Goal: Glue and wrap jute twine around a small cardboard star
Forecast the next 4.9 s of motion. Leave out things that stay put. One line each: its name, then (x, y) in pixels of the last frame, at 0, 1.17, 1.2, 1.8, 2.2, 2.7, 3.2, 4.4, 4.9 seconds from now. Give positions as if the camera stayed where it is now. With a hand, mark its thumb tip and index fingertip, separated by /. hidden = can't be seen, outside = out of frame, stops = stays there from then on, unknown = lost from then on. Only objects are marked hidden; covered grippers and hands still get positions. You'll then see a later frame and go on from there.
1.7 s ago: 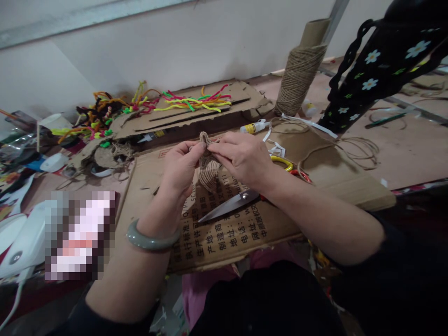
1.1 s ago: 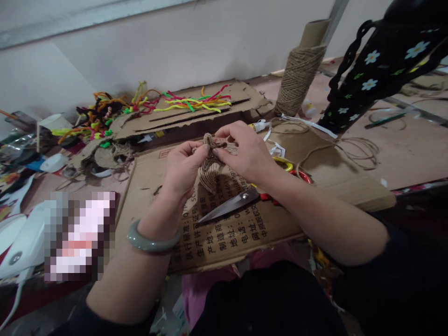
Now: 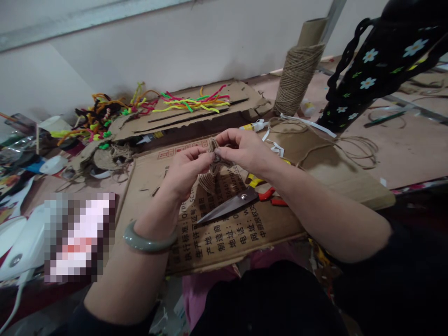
left hand: (219, 153)/(215, 157) (216, 161)/(214, 163) (215, 159)/(213, 162) (209, 151)/(205, 156) (208, 150)/(205, 155) (208, 148)/(205, 151) (216, 150)/(212, 153) (214, 153)/(211, 159) (221, 162)/(216, 167)
right hand: (215, 149)/(212, 147) (217, 149)/(214, 147) (217, 148)/(215, 147) (216, 150)/(212, 151) (214, 154)/(207, 156) (218, 150)/(218, 147) (220, 151)/(215, 129) (221, 155)/(210, 144) (221, 161)/(208, 149)

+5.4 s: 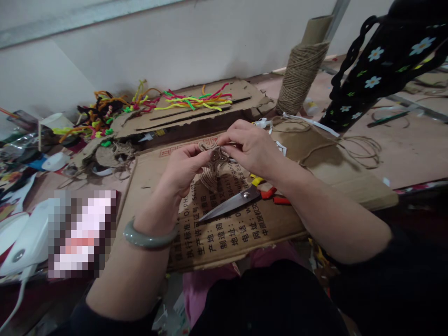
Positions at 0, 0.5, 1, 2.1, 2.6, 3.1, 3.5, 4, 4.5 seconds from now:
small jute twine star: (214, 152) (210, 150) (212, 148) (216, 155) (220, 155) (217, 156) (215, 142) (220, 131) (218, 135)
left hand: (218, 152)/(210, 158) (214, 149)/(207, 152) (214, 149)/(208, 151) (204, 138)/(204, 147) (219, 149)/(215, 158) (222, 157)/(217, 166) (220, 140)/(216, 147) (223, 130)/(220, 136) (218, 133)/(217, 136)
right hand: (225, 146)/(219, 149) (220, 151)/(218, 153) (218, 148)/(218, 145) (227, 155)/(228, 156) (228, 159)/(228, 160) (223, 154)/(222, 156) (226, 141)/(221, 145) (229, 137)/(222, 139) (227, 143)/(219, 137)

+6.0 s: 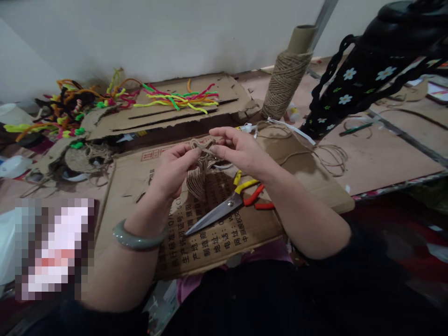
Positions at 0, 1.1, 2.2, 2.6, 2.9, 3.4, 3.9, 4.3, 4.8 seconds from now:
left hand: (206, 150)/(205, 154) (200, 148)/(197, 150) (199, 146)/(194, 148) (205, 150)/(201, 147) (216, 159)/(214, 163) (206, 152)/(205, 153) (203, 148)/(202, 148) (207, 151)/(203, 153) (204, 150)/(199, 152)
right hand: (211, 150)/(205, 137) (216, 148)/(208, 146) (208, 147)/(213, 146) (206, 151)/(207, 146) (216, 163)/(209, 159) (217, 145)/(215, 142) (212, 153)/(208, 156) (213, 153)/(211, 156) (209, 152)/(211, 143)

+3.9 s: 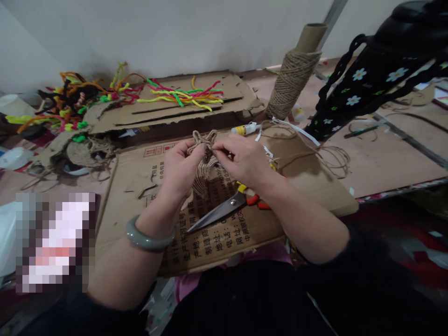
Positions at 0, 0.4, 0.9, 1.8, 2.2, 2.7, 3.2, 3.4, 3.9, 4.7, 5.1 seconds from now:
small jute twine star: (205, 144) (208, 147) (207, 144) (209, 150) (204, 145) (206, 144) (205, 145) (210, 144) (212, 151) (206, 142) (205, 141)
left hand: (208, 145)/(207, 145) (211, 148)/(208, 150) (209, 147)/(203, 149) (213, 155)/(211, 156) (208, 147)/(207, 148) (211, 147)/(207, 150) (210, 146)/(206, 145) (214, 148)/(211, 145) (218, 157)/(217, 158) (208, 145)/(208, 145) (210, 144)/(208, 145)
right hand: (217, 150)/(212, 153) (218, 151)/(215, 154) (214, 149)/(216, 140) (220, 146)/(217, 141) (217, 151)/(211, 152) (216, 151)/(211, 154) (213, 148)/(213, 142) (213, 152)/(209, 144) (219, 156)/(209, 148) (215, 150)/(211, 152) (214, 150)/(209, 152)

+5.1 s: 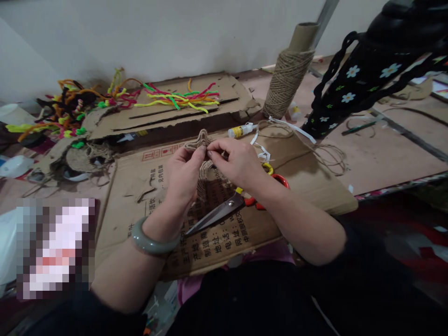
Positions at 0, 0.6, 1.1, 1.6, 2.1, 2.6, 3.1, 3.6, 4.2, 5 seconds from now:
small jute twine star: (201, 143) (209, 149) (212, 152) (210, 151) (200, 145) (210, 149) (211, 155) (211, 150) (209, 152) (210, 154)
left hand: (206, 146)/(204, 147) (216, 152)/(213, 151) (215, 154)/(215, 155) (215, 156)/(216, 156) (205, 148)/(202, 146) (209, 149)/(207, 151) (213, 159)/(210, 163) (214, 155)/(211, 158) (212, 154)/(209, 154) (209, 151)/(208, 155)
right hand: (211, 152)/(206, 154) (214, 150)/(213, 146) (218, 152)/(219, 153) (216, 154)/(217, 153) (210, 155)/(208, 143) (221, 148)/(210, 145) (219, 151)/(208, 143) (215, 154)/(209, 151) (213, 157)/(207, 150) (218, 158)/(209, 152)

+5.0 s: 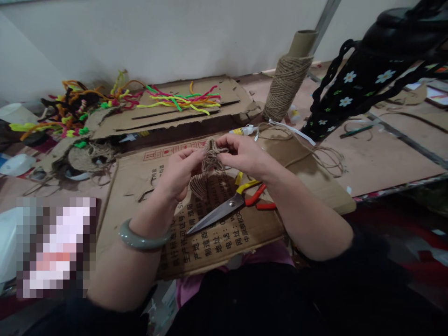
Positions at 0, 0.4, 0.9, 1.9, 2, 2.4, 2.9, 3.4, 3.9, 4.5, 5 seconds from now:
small jute twine star: (211, 155) (212, 158) (207, 153) (206, 152) (208, 153) (210, 153) (210, 151) (198, 148) (198, 149) (192, 142) (190, 138)
scissors with red and yellow handles: (232, 203) (232, 203) (232, 203) (232, 203) (232, 203) (232, 203) (232, 203) (232, 203) (231, 199) (257, 181) (263, 164)
left hand: (211, 152)/(210, 156) (215, 162)/(212, 161) (206, 156)/(203, 157) (207, 154)/(205, 154) (209, 156)/(207, 157) (213, 158)/(211, 158) (210, 153)/(210, 152) (200, 152)/(198, 152) (200, 151)/(196, 152) (193, 146)/(188, 150) (192, 143)/(186, 146)
right hand: (219, 158)/(210, 152) (221, 161)/(208, 155) (215, 152)/(215, 147) (215, 150)/(214, 145) (216, 151)/(213, 145) (216, 153)/(212, 145) (219, 148)/(214, 140) (247, 139)/(239, 129) (268, 199)/(245, 189) (272, 196)/(262, 174) (267, 191)/(266, 162)

